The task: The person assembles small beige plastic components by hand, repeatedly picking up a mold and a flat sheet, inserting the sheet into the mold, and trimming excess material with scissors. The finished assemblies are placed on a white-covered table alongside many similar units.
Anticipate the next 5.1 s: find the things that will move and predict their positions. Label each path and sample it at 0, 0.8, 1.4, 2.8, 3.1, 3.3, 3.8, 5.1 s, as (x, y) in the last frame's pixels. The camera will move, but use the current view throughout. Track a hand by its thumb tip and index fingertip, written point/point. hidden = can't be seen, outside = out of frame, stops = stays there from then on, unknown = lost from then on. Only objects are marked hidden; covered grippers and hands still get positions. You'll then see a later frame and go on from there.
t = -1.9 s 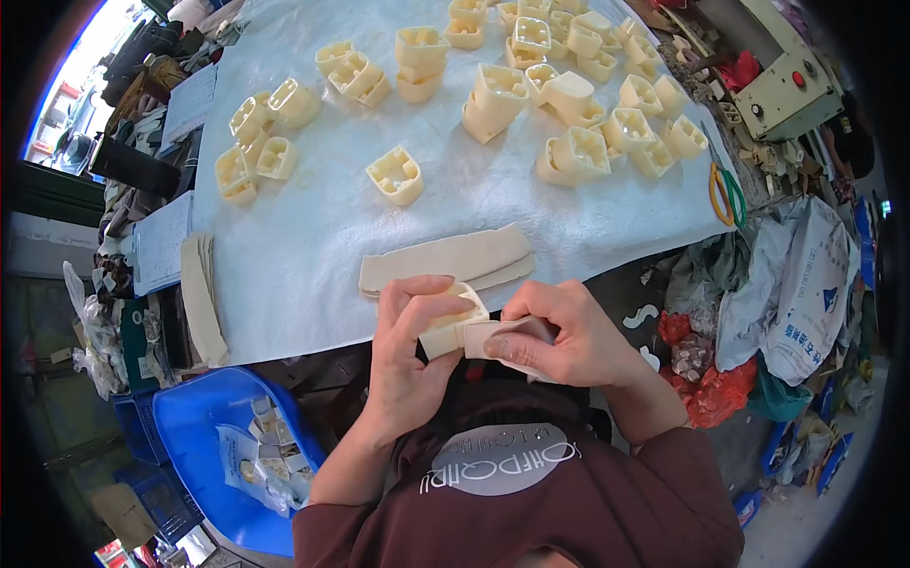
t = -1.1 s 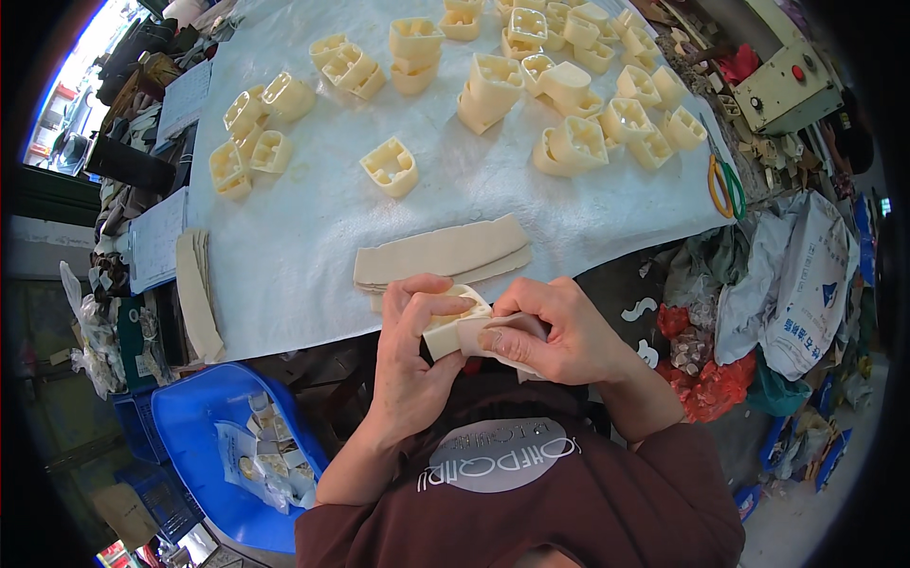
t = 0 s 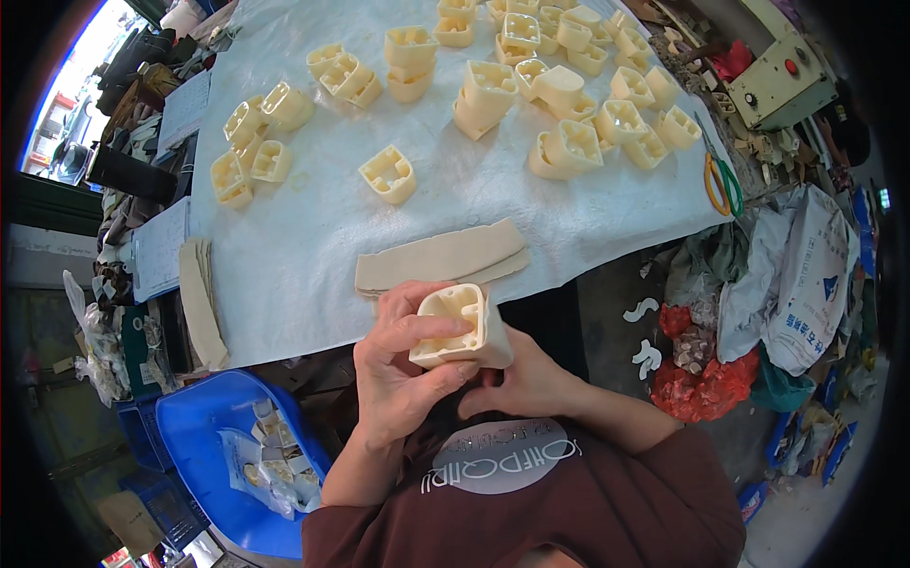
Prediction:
cream plastic heel mold: (455, 325) (464, 356) (464, 328) (469, 327) (468, 328) (469, 338) (471, 346) (465, 311)
beige covering strip: (496, 337) (518, 316) (537, 291) (515, 311) (500, 327) (499, 326) (490, 350) (463, 302)
left hand: (474, 371)/(462, 328) (475, 416)/(464, 383) (498, 375)/(465, 338) (513, 360)/(457, 298) (506, 353)/(453, 288) (503, 353)/(474, 290) (512, 371)/(474, 326) (475, 348)/(441, 263)
right hand: (458, 416)/(457, 345) (528, 308)/(507, 294) (523, 317)/(503, 295) (512, 315)/(525, 303) (507, 340)/(519, 322) (506, 358)/(521, 337) (515, 362)/(507, 310) (484, 322)/(458, 263)

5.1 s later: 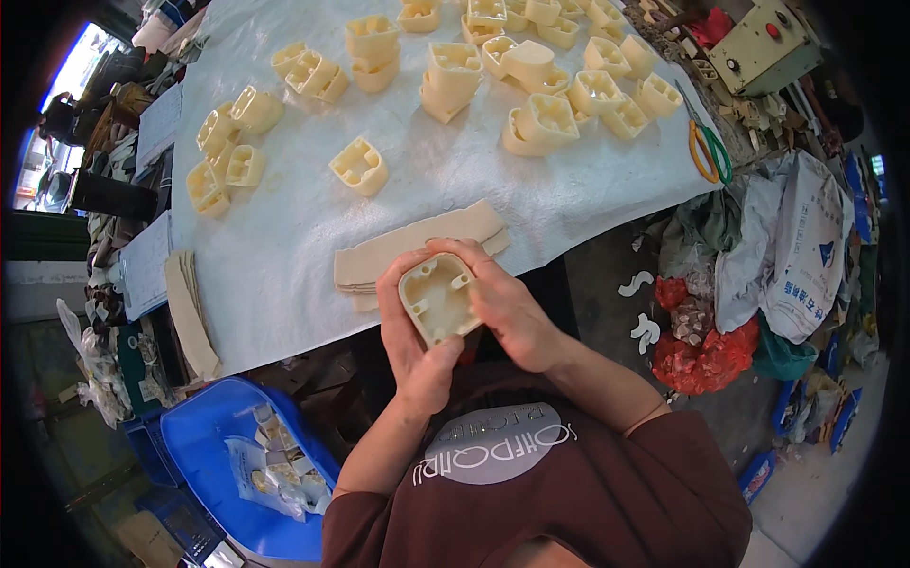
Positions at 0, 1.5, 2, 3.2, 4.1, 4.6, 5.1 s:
cream plastic heel mold: (441, 300) (446, 332) (426, 309) (462, 283) (470, 344) (462, 315) (273, 366)
beige covering strip: (438, 291) (444, 298) (428, 278) (456, 275) (485, 352) (464, 320) (276, 368)
left hand: (453, 337)/(414, 253) (382, 315)/(439, 261) (396, 285)/(405, 245) (464, 313)/(442, 245) (470, 346)/(478, 291) (441, 287)/(450, 265) (252, 374)/(248, 354)
right hand: (461, 310)/(431, 251) (459, 283)/(433, 289) (453, 312)/(418, 258) (473, 300)/(464, 241) (461, 299)/(455, 314) (472, 301)/(438, 271) (426, 277)/(423, 261)

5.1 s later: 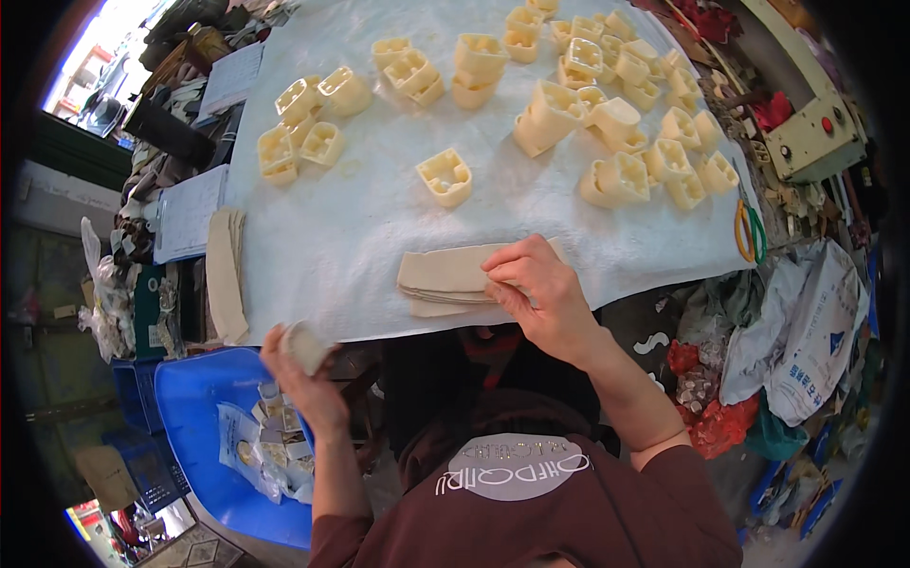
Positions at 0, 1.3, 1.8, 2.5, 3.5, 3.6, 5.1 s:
cream plastic heel mold: (445, 177) (445, 177) (445, 177) (403, 171) (488, 333) (488, 334) (502, 336)
beige covering strip: (462, 268) (442, 266) (686, 260) (674, 322) (539, 354) (539, 354) (547, 346)
left hand: (283, 351)/(281, 330) (438, 327)/(444, 292) (438, 282)/(433, 235) (424, 194)/(401, 143) (486, 357)/(496, 320) (487, 357)/(496, 320) (502, 364)/(512, 323)
right hand: (492, 298)/(495, 282) (481, 252)/(474, 243) (739, 220)/(722, 200) (706, 300)/(683, 293) (522, 359)/(541, 346) (522, 358)/(541, 346) (532, 346)/(549, 340)

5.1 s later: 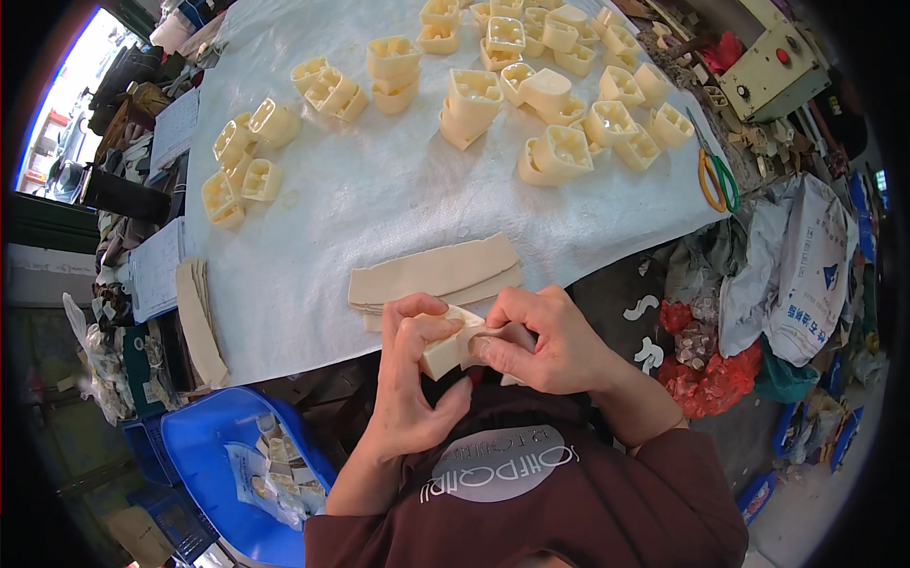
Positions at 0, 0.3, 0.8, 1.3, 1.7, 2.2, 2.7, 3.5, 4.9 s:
cream plastic heel mold: (449, 342) (426, 325) (430, 345) (448, 359) (433, 374) (441, 385) (467, 380) (452, 368) (459, 362)
beige covering strip: (498, 345) (490, 334) (494, 327) (516, 337) (501, 338) (502, 334) (522, 312) (518, 320) (502, 336)
left hand: (459, 369)/(455, 328) (454, 352)/(439, 322) (455, 398)/(437, 358) (455, 403)/(437, 378) (439, 428)/(429, 398) (444, 436)/(439, 408) (472, 437)/(456, 408) (477, 417)/(440, 395) (488, 413)/(464, 353)
right hand: (479, 349)/(498, 339) (482, 350)/(520, 323) (490, 402)/(464, 300) (529, 332)/(522, 310) (517, 329)/(505, 307) (504, 330)/(490, 309) (497, 325)/(489, 306) (501, 336)/(485, 322) (492, 334)/(504, 322)

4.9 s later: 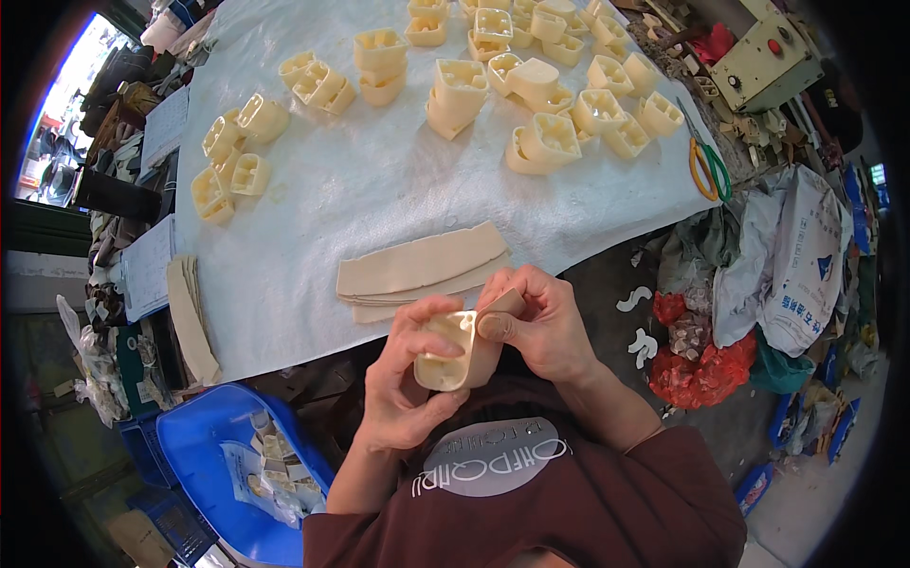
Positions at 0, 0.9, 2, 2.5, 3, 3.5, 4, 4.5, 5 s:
cream plastic heel mold: (448, 351) (446, 344) (408, 331) (412, 327) (425, 328) (422, 328) (426, 326) (438, 343) (437, 337)
beige covering strip: (491, 324) (470, 330) (420, 330) (421, 327) (442, 325) (441, 323) (446, 322) (459, 344) (451, 337)
yellow and green handled scissors: (704, 158) (704, 158) (730, 172) (526, 373) (518, 372) (512, 369) (517, 367) (614, 308) (692, 145)
left hand: (479, 402)/(453, 342) (493, 360)/(442, 298) (418, 368)/(383, 253) (421, 363)/(390, 250) (440, 368)/(409, 256) (439, 366)/(409, 263) (441, 363)/(415, 266) (455, 367)/(441, 296) (482, 375)/(428, 295)
right hand: (481, 322)/(493, 310) (472, 360)/(484, 338) (715, 178)/(732, 167) (521, 413)/(516, 341) (508, 413)/(505, 337) (503, 411)/(513, 336) (502, 409)/(516, 341) (601, 312)/(608, 287) (680, 160)/(684, 148)

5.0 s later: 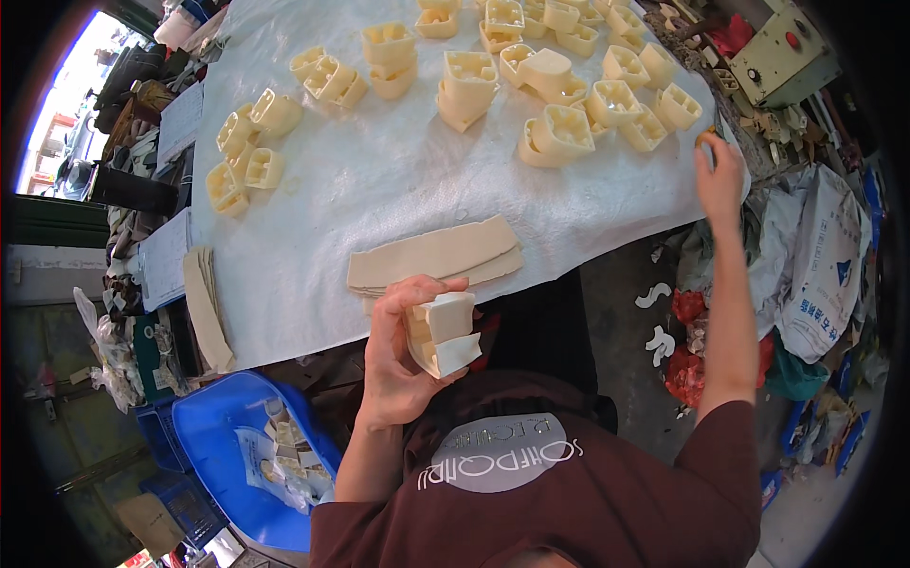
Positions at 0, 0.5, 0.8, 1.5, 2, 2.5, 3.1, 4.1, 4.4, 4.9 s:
cream plastic heel mold: (439, 334) (450, 333) (467, 356) (423, 329) (417, 319) (452, 328) (479, 352) (464, 325) (465, 308) (471, 317)
beige covering strip: (454, 334) (466, 328) (464, 364) (394, 336) (413, 286) (481, 317) (492, 323) (484, 300) (465, 311) (452, 311)
left hand: (484, 373)/(432, 291) (495, 369)/(439, 298) (495, 408)/(447, 319) (447, 375)/(389, 283) (414, 347)/(406, 274) (420, 327)/(448, 284) (465, 331)/(472, 282) (404, 300)/(446, 264) (433, 335)/(423, 271) (466, 330)/(454, 276)
right hand: (698, 153)/(702, 140) (481, 358)/(486, 328) (482, 347)/(460, 272) (417, 358)/(403, 285) (422, 336)/(421, 270) (447, 388)/(459, 282) (488, 404)/(465, 308) (503, 349)/(472, 274) (474, 343)/(464, 272) (477, 336)/(470, 272)

